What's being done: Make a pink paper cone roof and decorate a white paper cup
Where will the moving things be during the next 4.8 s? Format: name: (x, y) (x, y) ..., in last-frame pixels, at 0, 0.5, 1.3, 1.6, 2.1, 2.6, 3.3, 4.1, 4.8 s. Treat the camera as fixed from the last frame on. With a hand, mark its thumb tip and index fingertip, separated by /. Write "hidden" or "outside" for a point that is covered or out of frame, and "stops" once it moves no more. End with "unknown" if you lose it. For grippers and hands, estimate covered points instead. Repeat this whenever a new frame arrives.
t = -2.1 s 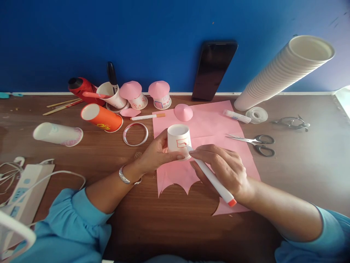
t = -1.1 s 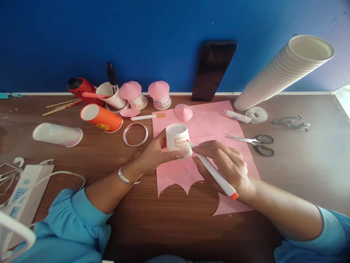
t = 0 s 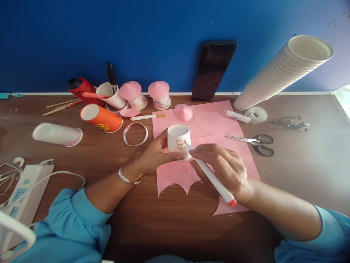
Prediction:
white paper cup with red window drawings: (179, 141) (179, 142) (179, 141) (179, 141) (174, 139) (179, 133) (181, 139) (180, 138) (173, 140)
white marker with red tip and end: (211, 175) (210, 175) (209, 180) (209, 180) (206, 151) (209, 143) (206, 143) (217, 143) (215, 183)
left hand: (184, 157)/(183, 134) (185, 158)/(182, 134) (183, 156)/(182, 133) (183, 157)/(182, 133) (187, 155)/(182, 140) (178, 147)/(180, 128) (185, 153)/(186, 134) (184, 153)/(183, 135) (171, 151)/(184, 133)
right hand: (196, 161)/(190, 154) (195, 161)/(189, 154) (195, 164)/(188, 157) (196, 164)/(190, 160) (183, 161)/(192, 143) (192, 149)/(195, 134) (185, 155)/(192, 131) (203, 138)/(198, 126) (198, 185)/(192, 164)

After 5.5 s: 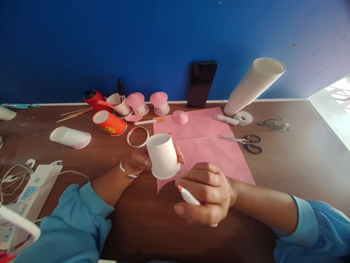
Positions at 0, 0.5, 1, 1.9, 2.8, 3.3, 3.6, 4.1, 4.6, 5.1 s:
white paper cup with red window drawings: (163, 156) (178, 140) (178, 139) (179, 139) (179, 140) (179, 139) (178, 139) (178, 139) stops
white marker with red tip and end: (196, 204) (201, 182) (197, 169) (196, 166) (194, 169) (194, 170) (194, 172) (194, 170) (197, 167) (198, 165)
left hand: (155, 167)/(177, 153) (184, 152)/(180, 137) (186, 149)/(181, 137) (187, 150)/(181, 137) (185, 150)/(180, 137) (185, 151)/(180, 137) (185, 151)/(180, 138) (186, 150)/(180, 138) (183, 149)/(180, 137) (182, 148)/(180, 138)
right hand: (181, 214)/(180, 209) (187, 174)/(180, 168) (187, 160)/(185, 160) (188, 157)/(185, 156) (186, 161)/(183, 159) (186, 162)/(183, 160) (184, 164)/(182, 162) (185, 161)/(183, 160) (187, 159)/(186, 156) (188, 157)/(187, 155)

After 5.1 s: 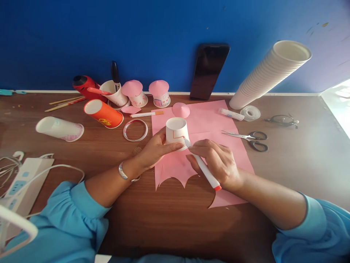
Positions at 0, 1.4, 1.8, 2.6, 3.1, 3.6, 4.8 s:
white paper cup with red window drawings: (177, 133) hidden (176, 140) (177, 142) (177, 141) (164, 137) (172, 130)
white marker with red tip and end: (202, 164) (197, 186) (199, 181) (204, 152) (206, 152) (205, 164) (215, 144)
right hand: (191, 154)/(190, 153) (186, 172)/(186, 174) (188, 169)/(185, 169) (187, 154)/(190, 148) (187, 157)/(194, 154) (192, 166)/(188, 168) (203, 144)/(196, 127)

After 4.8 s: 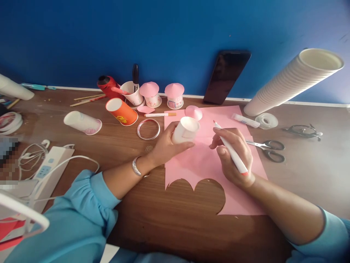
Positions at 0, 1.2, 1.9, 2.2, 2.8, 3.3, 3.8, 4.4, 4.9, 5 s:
white paper cup with red window drawings: (185, 131) (190, 137) stops
white marker with red tip and end: (231, 149) (228, 166) (222, 171) (222, 171) (224, 168) (218, 171) (213, 174) (212, 172) (215, 170) (216, 170)
left hand: (193, 144)/(186, 126) (198, 150)/(194, 136) (198, 151)/(193, 138) (199, 151)/(193, 138) (197, 150)/(193, 135) (198, 152)/(192, 136) (202, 156)/(192, 140) (203, 155)/(193, 140) (200, 152)/(193, 139) (199, 151)/(193, 138)
right hand: (218, 148)/(213, 130) (208, 157)/(208, 153) (205, 160)/(203, 156) (204, 158)/(204, 156) (206, 157)/(206, 154) (203, 170)/(204, 156) (200, 168)/(199, 158) (202, 165)/(199, 155) (202, 164)/(201, 152) (202, 163)/(202, 151)

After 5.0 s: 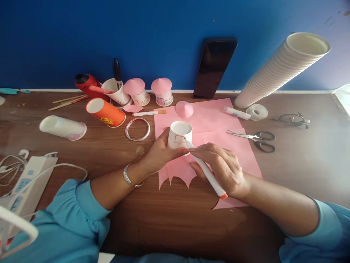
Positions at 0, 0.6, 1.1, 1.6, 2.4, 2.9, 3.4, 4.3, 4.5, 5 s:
white marker with red tip and end: (206, 169) (208, 165) (209, 164) (208, 165) (197, 174) (200, 172) (204, 166) (204, 167) (204, 167) (203, 170)
right hand: (192, 162)/(190, 150) (195, 157)/(192, 146) (194, 155)/(194, 147) (194, 156)/(193, 149) (188, 167)/(182, 158) (189, 163)/(186, 156) (193, 158)/(188, 148) (193, 160)/(188, 148) (192, 160)/(188, 148) (192, 163)/(187, 152)

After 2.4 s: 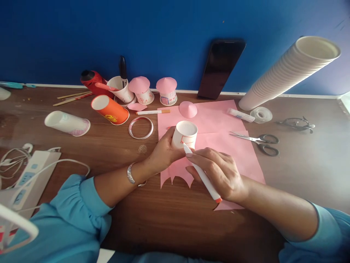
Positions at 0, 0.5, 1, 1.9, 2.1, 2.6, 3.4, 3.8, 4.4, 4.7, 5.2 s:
white paper cup with red window drawings: (185, 135) (184, 135) (181, 134) (183, 135) (183, 135) (183, 135) (184, 134) (190, 136) (186, 144) stops
white marker with red tip and end: (202, 174) (204, 172) (209, 167) (209, 167) (209, 168) (207, 171) (219, 141) (213, 137) (215, 135) (218, 134) (225, 142)
left hand: (195, 152)/(185, 137) (194, 150)/(185, 136) (191, 146)/(185, 131) (193, 148)/(185, 132) (193, 148)/(185, 133) (191, 147)/(184, 132) (193, 150)/(185, 129) (195, 153)/(188, 126) (196, 165)/(189, 122) (189, 159)/(190, 125) (187, 158)/(195, 131)
right hand: (192, 167)/(187, 158) (193, 163)/(190, 156) (197, 159)/(193, 148) (197, 161)/(193, 148) (197, 160)/(194, 148) (196, 163)/(192, 152) (201, 144)/(203, 131) (201, 143)/(202, 127) (206, 141)/(205, 128) (207, 139)/(208, 128) (215, 144)/(213, 136)

